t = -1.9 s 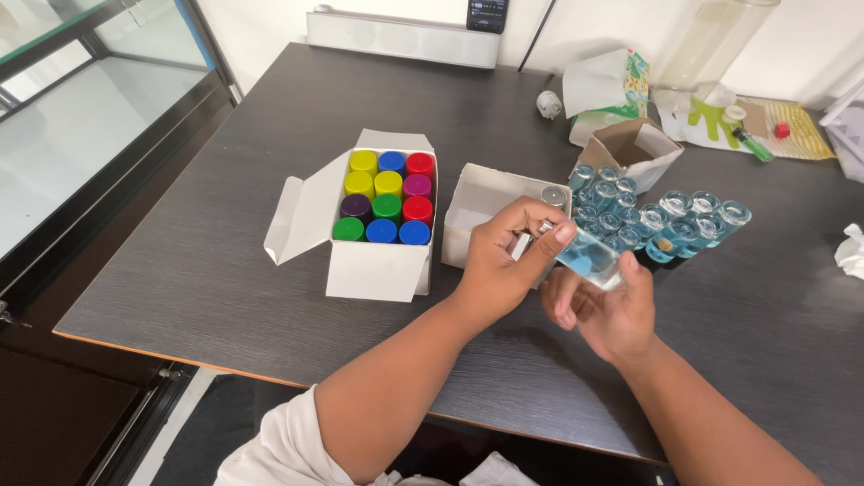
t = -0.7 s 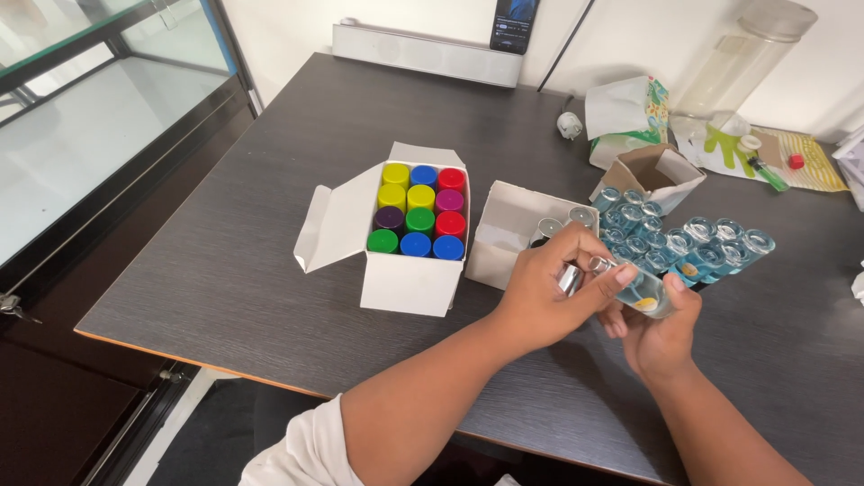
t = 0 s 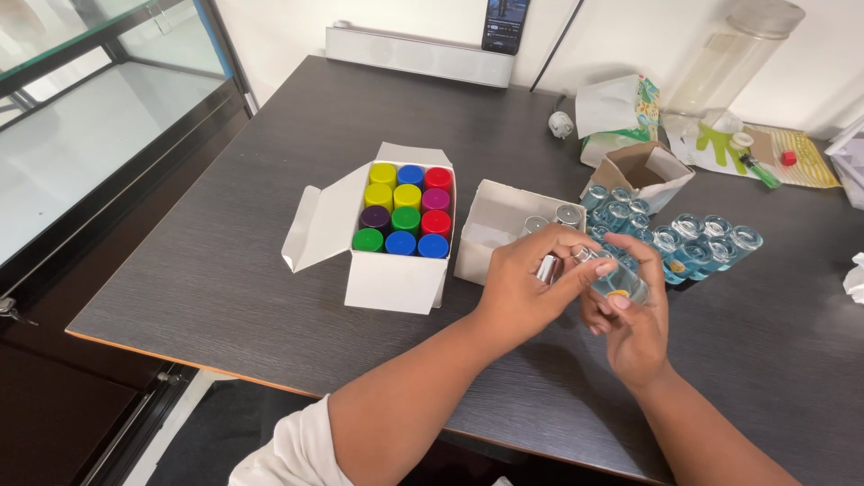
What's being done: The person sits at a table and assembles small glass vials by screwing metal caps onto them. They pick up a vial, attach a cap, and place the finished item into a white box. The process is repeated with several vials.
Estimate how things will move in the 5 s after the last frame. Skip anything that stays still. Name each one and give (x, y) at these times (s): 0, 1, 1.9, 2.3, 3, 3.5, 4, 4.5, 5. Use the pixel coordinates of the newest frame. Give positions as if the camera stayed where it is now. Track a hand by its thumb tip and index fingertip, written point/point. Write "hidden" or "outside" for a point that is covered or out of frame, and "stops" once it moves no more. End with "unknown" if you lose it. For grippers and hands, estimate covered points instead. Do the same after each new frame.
small glass vial of blue liquid: (614, 277) (615, 278) (605, 268) (609, 264) (599, 264) (598, 268) (595, 270) (596, 270) (602, 272)
left hand: (607, 262)/(595, 251) (607, 263)/(599, 254) (597, 239)/(592, 242) (595, 238)/(590, 238) (577, 228)/(583, 235) (575, 228)/(588, 231) (574, 231)/(581, 223) (572, 233)/(576, 227) (585, 238)/(592, 237)
right hand: (611, 297)/(610, 237) (632, 270)/(595, 276) (619, 275)/(597, 271) (614, 280)/(613, 241) (593, 284)/(601, 248) (587, 289)/(599, 254) (581, 293)/(599, 254) (580, 294)/(600, 243) (615, 278)/(584, 267)

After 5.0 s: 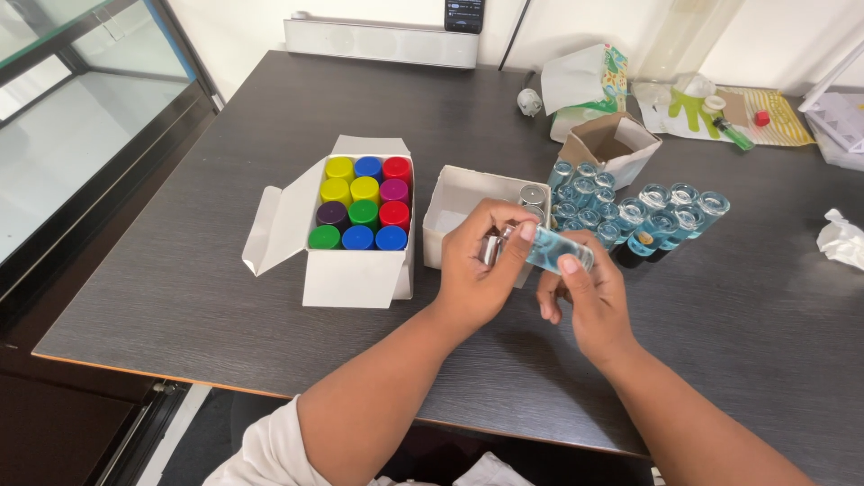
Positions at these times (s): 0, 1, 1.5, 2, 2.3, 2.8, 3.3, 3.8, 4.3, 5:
small glass vial of blue liquid: (553, 251) (548, 270) (539, 266) (553, 269) (545, 277) (562, 262) (556, 253) (558, 240) (556, 250) (554, 264)
left hand: (528, 219)/(536, 217) (537, 228)/(533, 233) (530, 220)/(529, 231) (528, 229)/(525, 241) (515, 221)/(507, 243) (523, 243)/(520, 239) (533, 231)/(524, 222) (525, 217)/(533, 220) (533, 221)/(531, 236) (548, 236)/(531, 248)
right hand: (570, 256)/(542, 248) (575, 262)/(530, 309) (571, 254)/(511, 294) (553, 294)/(553, 231) (540, 299)/(548, 241) (595, 278)/(555, 283) (563, 278)/(560, 224) (581, 259)/(548, 231) (572, 263)/(546, 225) (592, 235)/(533, 287)

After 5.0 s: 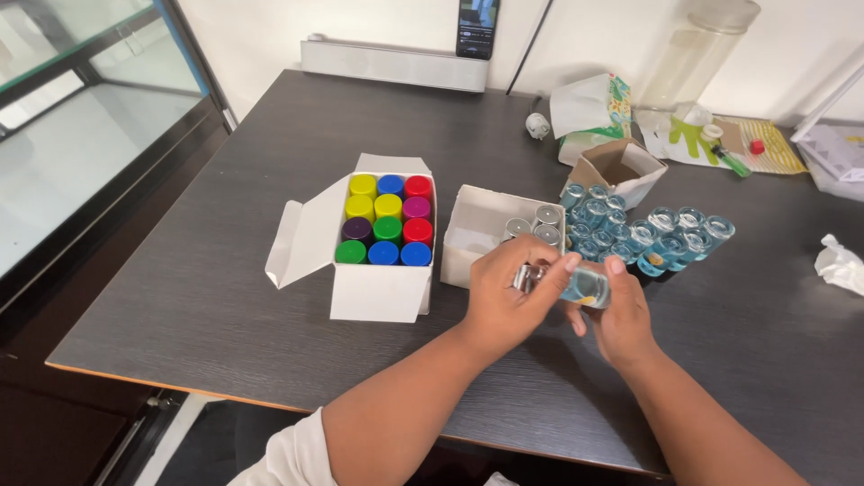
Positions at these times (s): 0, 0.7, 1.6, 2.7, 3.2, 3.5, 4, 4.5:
small glass vial of blue liquid: (581, 285) (562, 277) (554, 273) (583, 267) (571, 222) (554, 205) stops
silver metal cap: (521, 277) (493, 251) (533, 249) (562, 241) (528, 216) (522, 207) (523, 208) hidden
left hand: (580, 258)/(562, 269) (460, 216)/(504, 225) (509, 252)/(548, 235) (567, 242)/(562, 195) (539, 223)/(524, 196) (532, 219)/(516, 190) (537, 216)/(529, 188) (549, 203)/(552, 173)
right hand: (615, 257)/(556, 306) (588, 270)/(548, 277) (574, 266)/(546, 270) (582, 264)/(564, 262) (592, 263)/(613, 215) (607, 246)/(621, 219) (614, 251)/(612, 225) (631, 260)/(629, 239)

